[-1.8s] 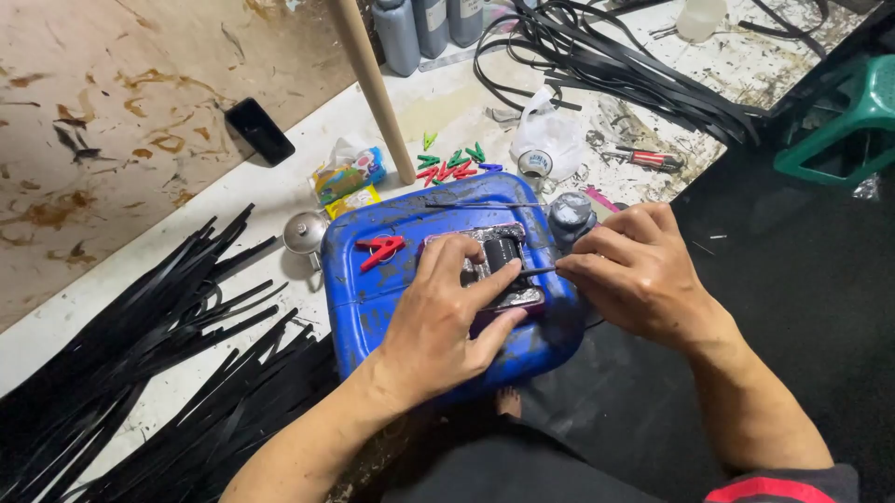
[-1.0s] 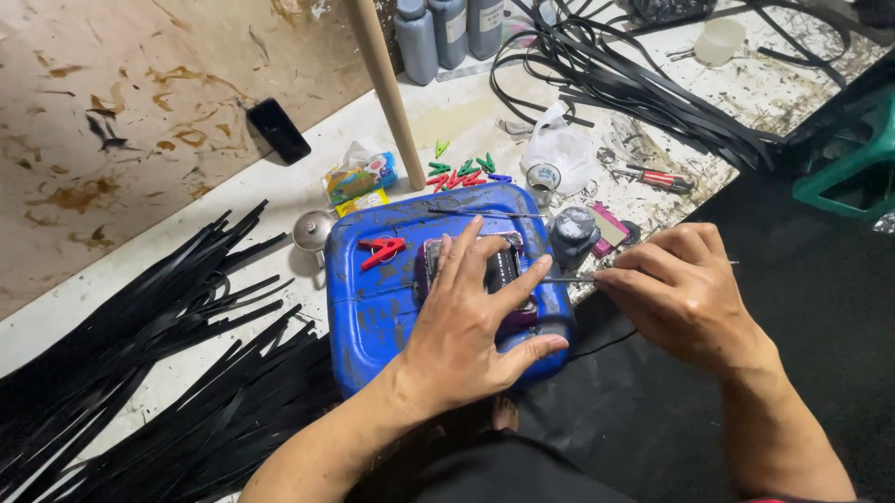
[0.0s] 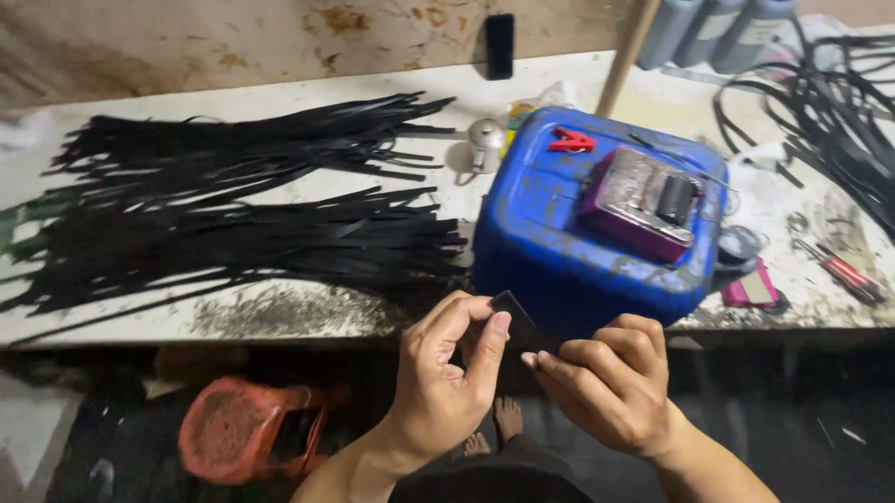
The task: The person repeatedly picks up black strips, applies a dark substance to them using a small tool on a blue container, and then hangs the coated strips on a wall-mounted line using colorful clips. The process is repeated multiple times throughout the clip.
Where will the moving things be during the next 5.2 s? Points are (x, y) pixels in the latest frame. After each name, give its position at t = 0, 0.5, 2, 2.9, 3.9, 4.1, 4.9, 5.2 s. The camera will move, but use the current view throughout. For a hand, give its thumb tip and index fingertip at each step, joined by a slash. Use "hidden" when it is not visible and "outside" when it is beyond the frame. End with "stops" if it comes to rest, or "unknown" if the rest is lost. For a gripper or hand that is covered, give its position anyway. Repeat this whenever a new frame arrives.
long black strip: (523, 327) (364, 376) outside outside outside outside outside hidden
left hand: (503, 318)/(504, 334) (311, 402)/(325, 408) outside outside outside outside outside unknown
right hand: (526, 358)/(545, 362) (369, 409)/(423, 389) (344, 466)/(360, 450) (167, 391)/(162, 396) outside outside outside outside

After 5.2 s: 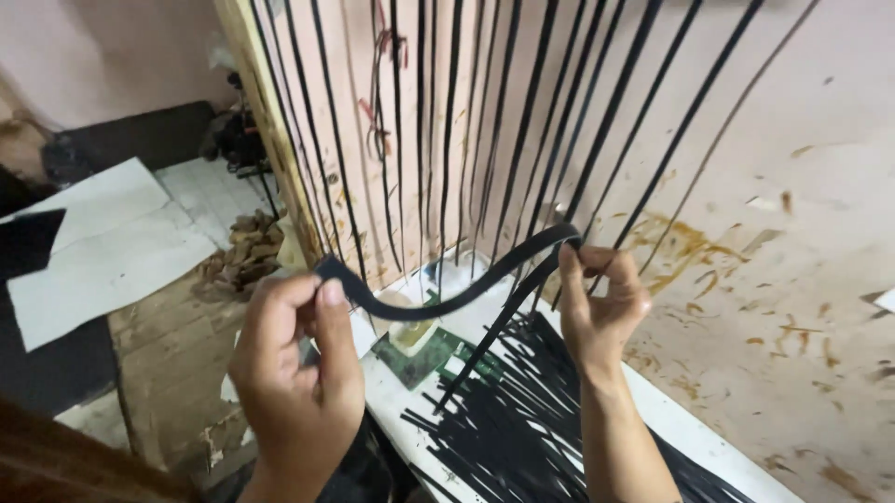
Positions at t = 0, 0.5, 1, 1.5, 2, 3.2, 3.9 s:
long black strip: (538, 242) (580, 171) (595, 121) (592, 121) (603, 154) (614, 149) (588, 138)
left hand: (330, 293)/(335, 296) outside outside outside outside outside (614, 32)/(628, 4)
right hand: (569, 254)/(573, 266) (575, 254)/(583, 265) (562, 276)/(584, 273) outside outside outside outside

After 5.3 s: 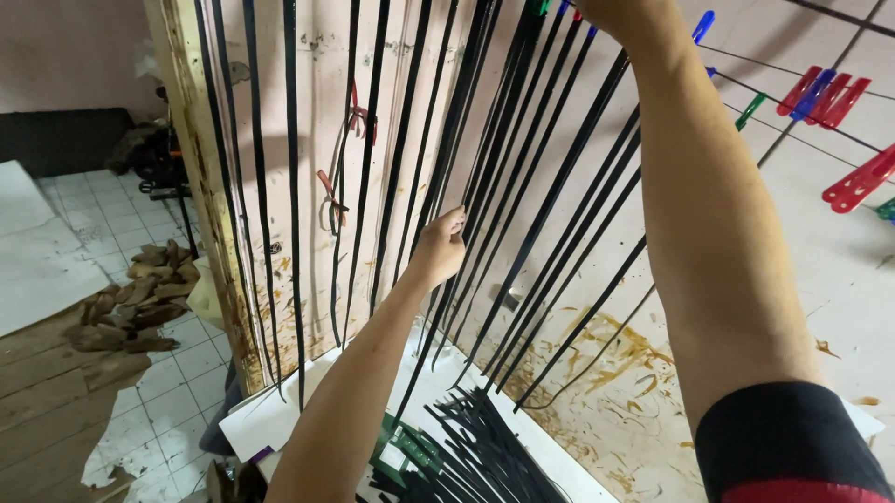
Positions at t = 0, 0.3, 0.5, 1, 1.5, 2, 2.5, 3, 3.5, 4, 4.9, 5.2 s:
left hand: (454, 239)/(462, 212) (453, 264)/(456, 226) (453, 325)/(457, 292) (474, 492)/(488, 463) outside outside outside outside outside outside outside outside

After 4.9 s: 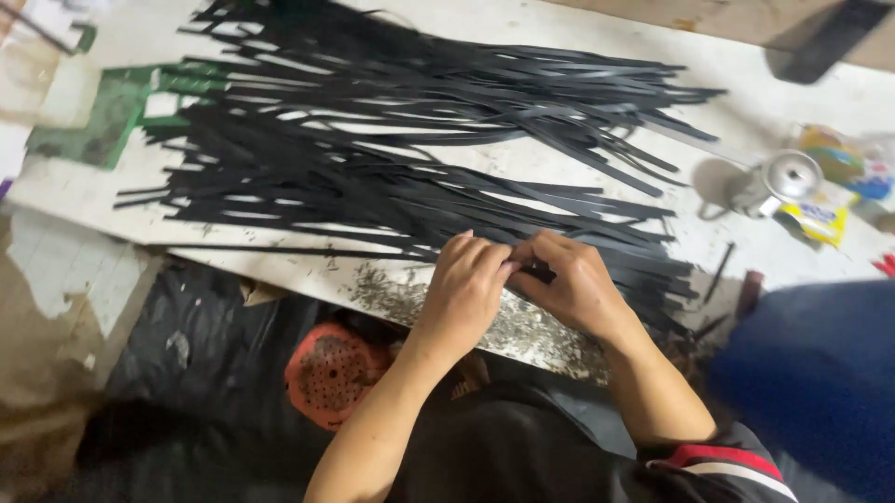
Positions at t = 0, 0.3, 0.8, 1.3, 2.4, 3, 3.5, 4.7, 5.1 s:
long black strip: (529, 265) (584, 312) (711, 385) outside outside outside outside outside outside
left hand: (514, 264)/(512, 250) (569, 318)/(562, 303) (675, 369)/(677, 371) outside outside outside outside outside outside
right hand: (513, 279)/(514, 264) (577, 321)/(581, 306) (738, 410)/(750, 397) outside outside outside outside outside outside

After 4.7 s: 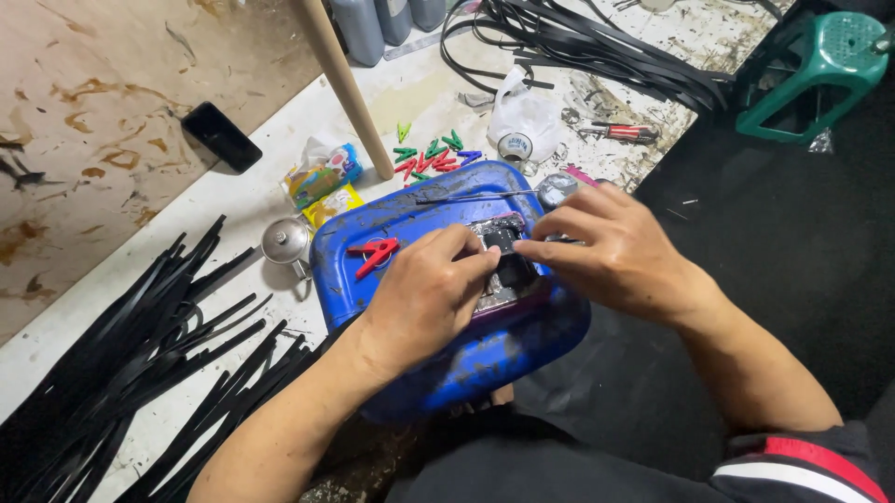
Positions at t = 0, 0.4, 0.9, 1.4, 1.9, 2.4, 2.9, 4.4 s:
right hand: (538, 246)/(528, 252) (559, 234)/(554, 243) (554, 232)/(551, 234) (517, 244)/(518, 241) (541, 242)/(535, 249) (525, 247)/(522, 252) (519, 251)/(517, 255) (545, 249)/(552, 253)

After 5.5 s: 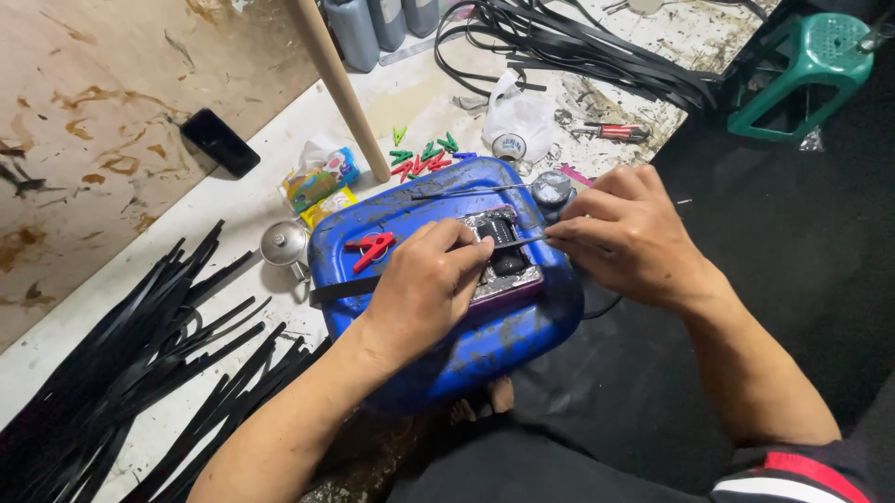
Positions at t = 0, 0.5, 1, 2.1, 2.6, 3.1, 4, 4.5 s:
right hand: (552, 237)/(558, 238) (529, 242)/(536, 238) (510, 244)/(517, 246) (546, 239)/(558, 240) (535, 243)/(546, 242) (520, 242)/(528, 242) stops

